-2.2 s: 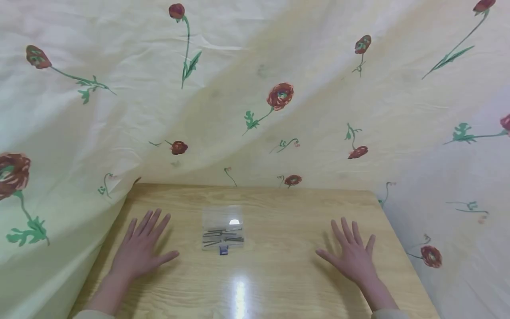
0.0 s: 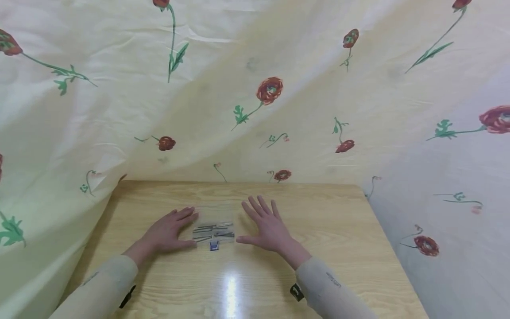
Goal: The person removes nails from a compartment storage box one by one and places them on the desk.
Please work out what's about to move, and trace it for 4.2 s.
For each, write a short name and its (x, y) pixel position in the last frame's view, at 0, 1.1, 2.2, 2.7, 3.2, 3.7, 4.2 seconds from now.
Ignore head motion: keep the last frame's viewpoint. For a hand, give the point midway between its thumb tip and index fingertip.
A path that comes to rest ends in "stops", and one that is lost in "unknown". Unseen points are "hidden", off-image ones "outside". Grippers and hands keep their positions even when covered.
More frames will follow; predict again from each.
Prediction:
clear plastic compartment box: (214, 228) (223, 230) (228, 231) stops
left hand: (205, 229) (217, 232) stops
right hand: (248, 221) (234, 226) (231, 228) stops

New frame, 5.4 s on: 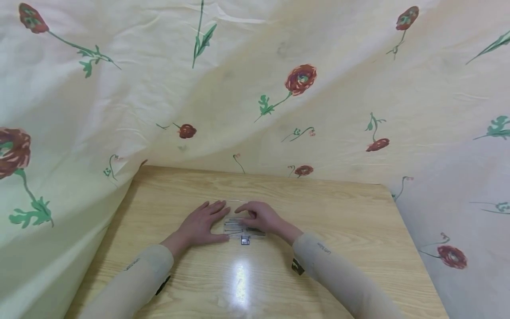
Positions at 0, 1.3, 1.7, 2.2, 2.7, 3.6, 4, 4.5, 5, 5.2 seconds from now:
thin dark metal nail: hidden hidden hidden hidden hidden (236, 221) (243, 207) (275, 203) (293, 206) (296, 206)
right hand: (245, 217) (244, 223) (243, 224) (243, 223) (243, 224) (243, 220) (254, 209) (286, 204) (305, 208) (308, 208)

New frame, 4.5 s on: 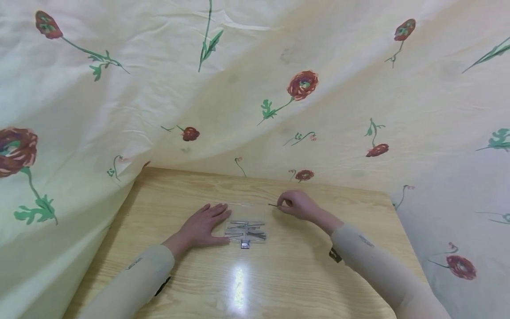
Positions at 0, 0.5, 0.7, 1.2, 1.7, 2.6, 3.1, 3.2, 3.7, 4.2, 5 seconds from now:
thin dark metal nail: (276, 206) (293, 209) (296, 209) stops
right hand: (287, 208) (305, 211) (308, 212) (310, 210) (310, 210) (273, 212) (254, 218) (254, 218) (250, 222) (247, 228) (248, 230)

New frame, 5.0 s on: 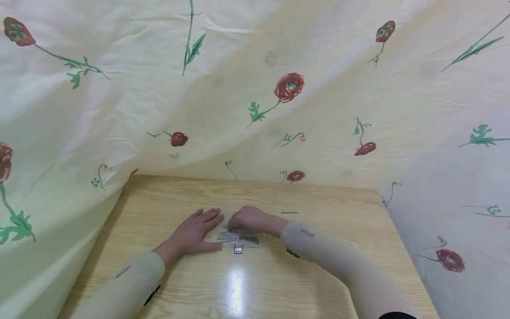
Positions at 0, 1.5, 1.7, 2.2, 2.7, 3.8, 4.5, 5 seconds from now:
thin dark metal nail: hidden (233, 227) (241, 217) (280, 206) (290, 214) (290, 215) hidden hidden
right hand: (239, 232) (242, 225) (252, 217) (290, 207) (301, 216) (300, 214) (288, 212) (253, 219)

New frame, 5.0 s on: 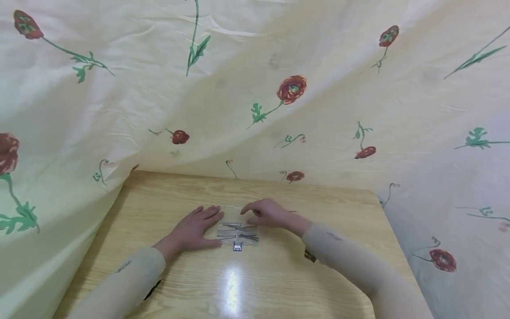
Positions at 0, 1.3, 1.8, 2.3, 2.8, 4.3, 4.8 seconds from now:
thin dark metal nail: hidden hidden hidden hidden (227, 229) (289, 216) (289, 221)
right hand: (252, 219) (237, 227) (236, 230) (237, 229) (236, 228) (301, 221) (301, 222)

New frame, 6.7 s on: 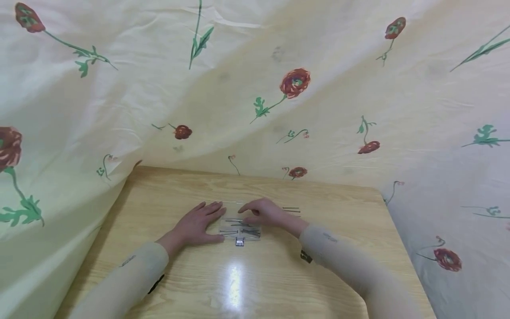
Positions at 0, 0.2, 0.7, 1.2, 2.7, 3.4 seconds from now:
thin dark metal nail: hidden hidden hidden (234, 220) (263, 209) (293, 216)
right hand: (250, 217) (248, 220) (247, 222) (245, 223) (272, 210) (301, 218)

